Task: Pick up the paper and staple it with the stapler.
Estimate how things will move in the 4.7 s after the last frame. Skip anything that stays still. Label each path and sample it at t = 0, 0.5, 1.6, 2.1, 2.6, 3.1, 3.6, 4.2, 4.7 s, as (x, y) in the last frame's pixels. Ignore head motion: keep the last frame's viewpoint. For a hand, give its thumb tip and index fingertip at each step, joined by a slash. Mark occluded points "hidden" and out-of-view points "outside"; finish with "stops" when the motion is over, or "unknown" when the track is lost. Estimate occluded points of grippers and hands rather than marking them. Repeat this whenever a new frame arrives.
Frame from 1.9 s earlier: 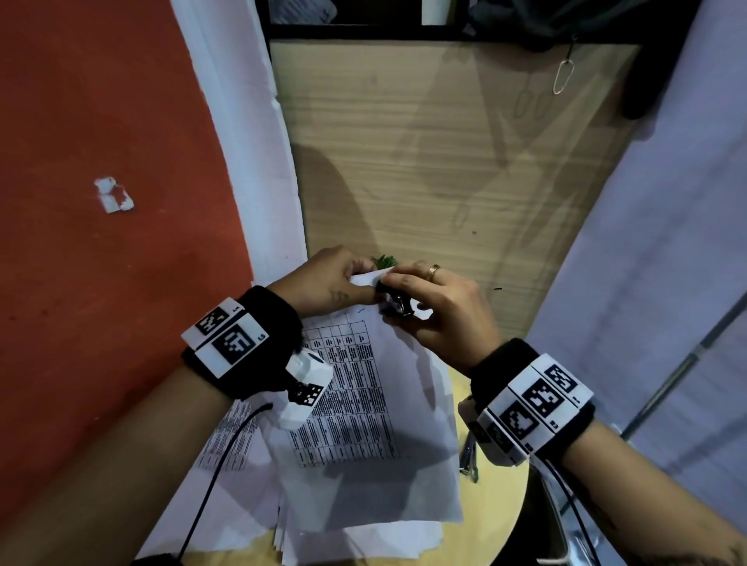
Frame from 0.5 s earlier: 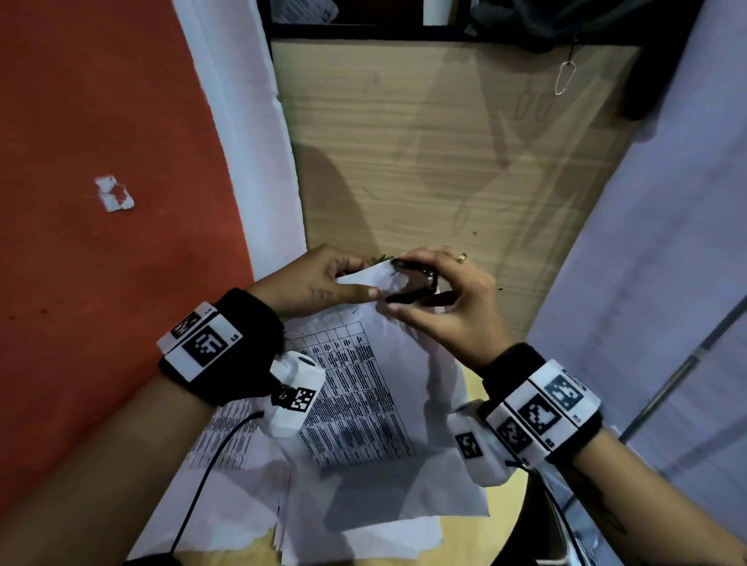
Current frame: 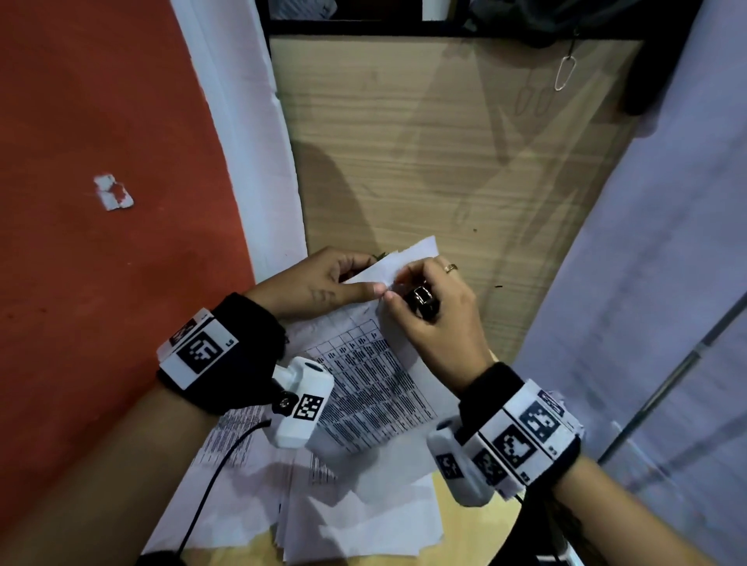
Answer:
small black staple remover: (423, 300) (427, 297) (444, 283) (434, 309) (440, 294) (448, 318) (423, 295) (417, 293) (427, 269)
printed ADMIN paper set: (368, 383) (372, 387) (381, 378) (375, 373) (361, 352) (352, 382) (335, 362) (334, 362) (344, 364)
left hand: (390, 290)/(393, 287) (393, 284)/(389, 298) (402, 287)/(404, 283) (395, 296)/(374, 300) (372, 285)/(368, 280) (362, 289)/(356, 282) (356, 282)/(348, 283) (360, 285)/(353, 286) (371, 290)/(367, 289)
right hand: (386, 294)/(395, 288) (388, 292)/(394, 286) (394, 288)/(400, 297) (401, 301)/(404, 301) (404, 301)/(414, 318) (439, 326)/(439, 331) (389, 298)/(389, 282) (377, 305)/(390, 306) (371, 280)/(402, 289)

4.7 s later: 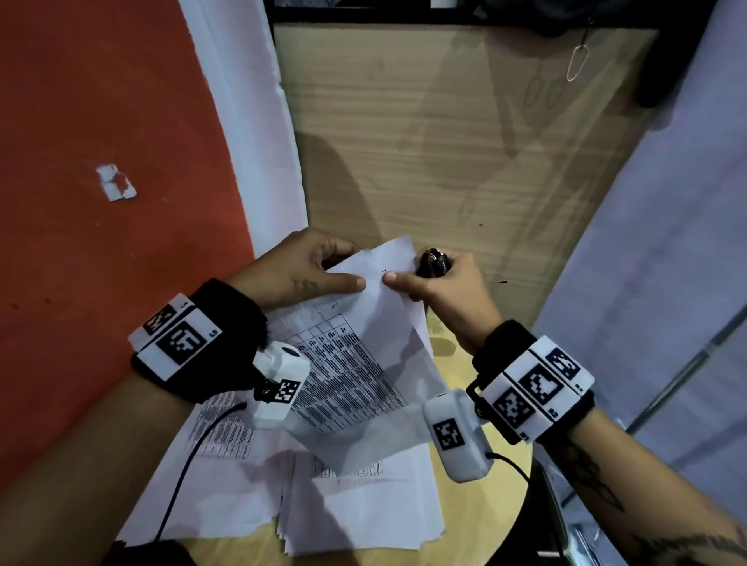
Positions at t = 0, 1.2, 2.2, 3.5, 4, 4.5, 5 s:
small black staple remover: (433, 264) (425, 282) (382, 312) (400, 293) (398, 292) (426, 296) (408, 335)
printed ADMIN paper set: (348, 359) (328, 355) (336, 409) (356, 384) (362, 387) (352, 369) (304, 358)
left hand: (376, 284)/(371, 284) (349, 292)/(358, 282) (352, 298)/(373, 291) (374, 297)/(384, 271) (366, 289)/(375, 271) (358, 299)/(356, 285) (337, 305)/(337, 297)
right hand: (376, 274)/(407, 284) (395, 300)/(410, 256) (370, 331)/(356, 289) (373, 315)/(377, 265) (371, 313)/(376, 268) (396, 306)/(409, 285) (394, 352)/(393, 330)

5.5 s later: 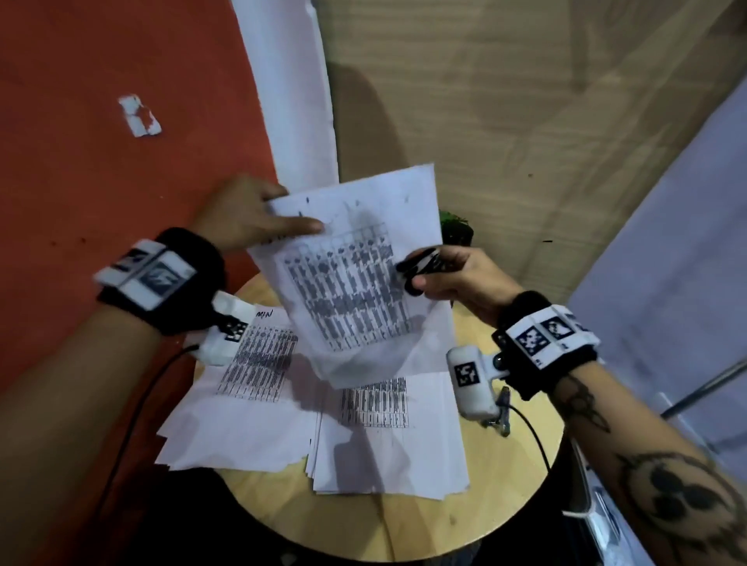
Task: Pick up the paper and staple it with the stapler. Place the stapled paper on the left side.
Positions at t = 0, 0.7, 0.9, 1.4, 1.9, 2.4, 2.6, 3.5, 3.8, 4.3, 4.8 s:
small black staple remover: (421, 267) (430, 368) (424, 395) (425, 394) (425, 393) (426, 395) (426, 395) (441, 292) (448, 262) (468, 244) (475, 252)
printed ADMIN paper set: (353, 280) (276, 344) (271, 363) (269, 363) (237, 393) stops
printed ADMIN paper set: (385, 420) (385, 420) (385, 420) (385, 420) (385, 420) (380, 409) (380, 406) (378, 352) (372, 298) (378, 269) (386, 286)
left hand: (336, 219)/(299, 231) (243, 341)/(232, 338) (241, 356)/(215, 359) (229, 351)/(210, 360) (367, 360)/(333, 340) (360, 378)/(328, 370) (358, 367)/(342, 364) (348, 322)/(339, 315) (318, 260)/(295, 257) (400, 211)/(382, 193) (408, 218)/(402, 217)
right hand: (412, 287)/(405, 264) (419, 361)/(421, 368) (412, 383)/(415, 392) (417, 384)/(415, 392) (418, 383)/(417, 392) (416, 383)/(415, 392) (417, 384)/(416, 393) (436, 296)/(431, 287) (446, 268)/(436, 255) (467, 265)/(449, 230) (477, 267)/(457, 235)

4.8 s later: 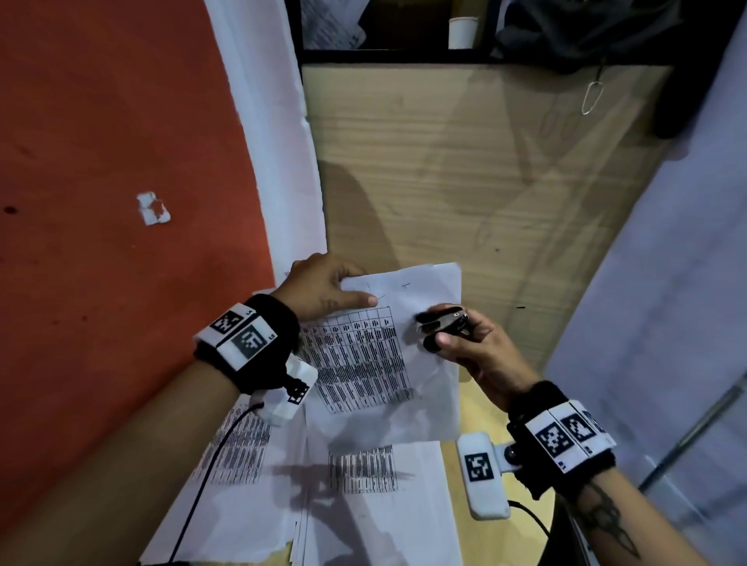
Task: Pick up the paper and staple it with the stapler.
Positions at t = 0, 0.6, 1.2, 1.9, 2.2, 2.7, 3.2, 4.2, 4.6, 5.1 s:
small black staple remover: (444, 327) (400, 299) (394, 298) (394, 302) (392, 297) (413, 283) (414, 285) (411, 300) (430, 302) (437, 313)
printed ADMIN paper set: (371, 356) (357, 379) (352, 393) (358, 407) (364, 403) (363, 373) (362, 368) (345, 386) (343, 393) (350, 385)
left hand: (386, 300)/(382, 298) (395, 293)/(377, 295) (387, 298)/(366, 300) (376, 302)/(374, 301) (380, 300)/(370, 298) (385, 279)/(390, 275) (401, 276)/(385, 272) (357, 325)/(354, 319) (354, 321)/(354, 316) (349, 313)/(347, 305)
right hand: (445, 341)/(429, 312) (388, 317)/(389, 281) (384, 308)/(380, 280) (387, 306)/(384, 288) (387, 296)/(384, 285) (389, 295)/(398, 264) (403, 289)/(408, 273) (398, 334)/(395, 302) (416, 334)/(415, 301) (424, 338)/(416, 311)

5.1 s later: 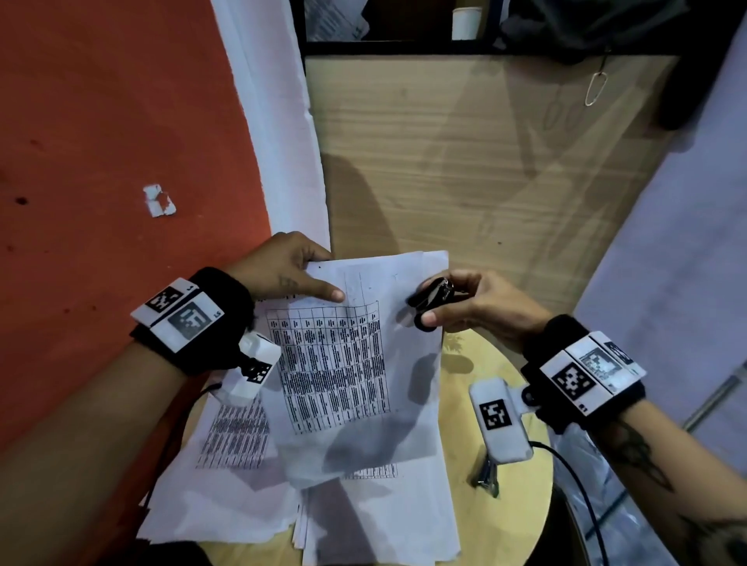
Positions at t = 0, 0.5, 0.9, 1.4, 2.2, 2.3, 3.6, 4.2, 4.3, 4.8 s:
small black staple remover: (434, 301) (426, 289) (404, 276) (401, 278) (400, 281) (401, 282) (441, 312) (419, 288) (418, 278) (406, 411)
printed ADMIN paper set: (348, 368) (336, 375) (345, 397) (352, 385) (358, 396) (357, 398) (332, 367) (346, 320) (334, 306) (232, 397)
left hand: (348, 301)/(346, 293) (390, 276)/(378, 281) (397, 277)/(381, 279) (404, 275)/(389, 278) (392, 280)/(381, 285) (390, 283)/(383, 286) (376, 277)/(347, 283) (292, 303)/(282, 302) (273, 343)/(277, 333) (209, 374)/(186, 393)
right hand: (421, 325)/(414, 299) (403, 307)/(412, 271) (395, 290)/(393, 254) (392, 291)/(389, 258) (393, 285)/(391, 266) (394, 284)/(393, 268) (415, 325)/(426, 309) (414, 303)/(410, 283) (418, 282)/(406, 270) (396, 405)/(403, 409)

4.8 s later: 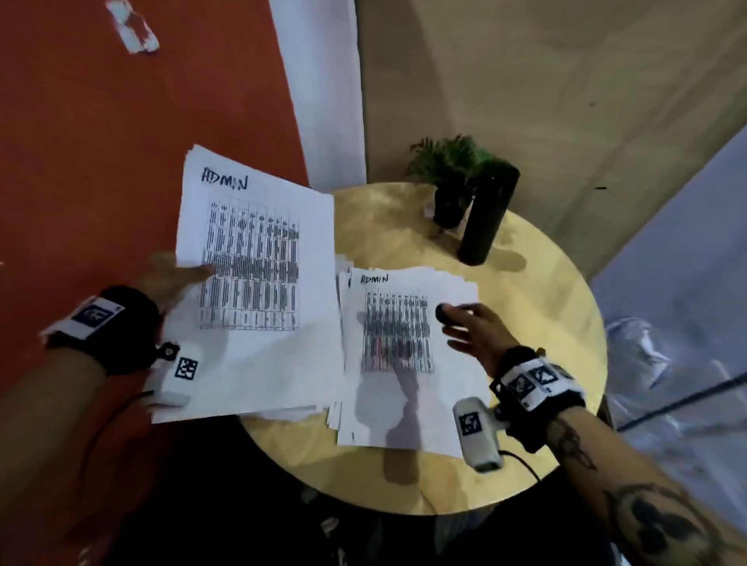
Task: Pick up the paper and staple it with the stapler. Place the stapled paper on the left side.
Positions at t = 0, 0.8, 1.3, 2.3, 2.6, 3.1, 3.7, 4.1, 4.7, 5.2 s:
small black staple remover: (453, 313) (436, 366) (436, 367) (449, 343) (462, 235) (516, 187) (586, 124) (506, 39) (473, 44) (471, 51)
printed ADMIN paper set: (253, 286) (271, 325) (259, 318) stops
printed ADMIN paper set: (406, 352) (406, 352) (406, 352) (405, 331) (423, 312) (449, 256) (470, 231) (466, 232) (460, 246) (448, 247)
left hand: (225, 260)/(202, 280) (255, 300)/(224, 294) (372, 299)/(344, 271) (385, 307)/(372, 303) (394, 289)/(393, 272) (391, 206)/(354, 189) (415, 80)/(426, 56) (424, 64)/(431, 59) (431, 44)/(440, 27) (433, 36)/(447, 34)
right hand: (442, 305)/(450, 310) (426, 361)/(433, 362) (424, 360)/(432, 360) (435, 350)/(444, 339) (446, 256)/(450, 233) (486, 226)/(485, 192) (532, 182)/(533, 124) (466, 90)/outside (442, 86)/outside (452, 82)/(449, 5)

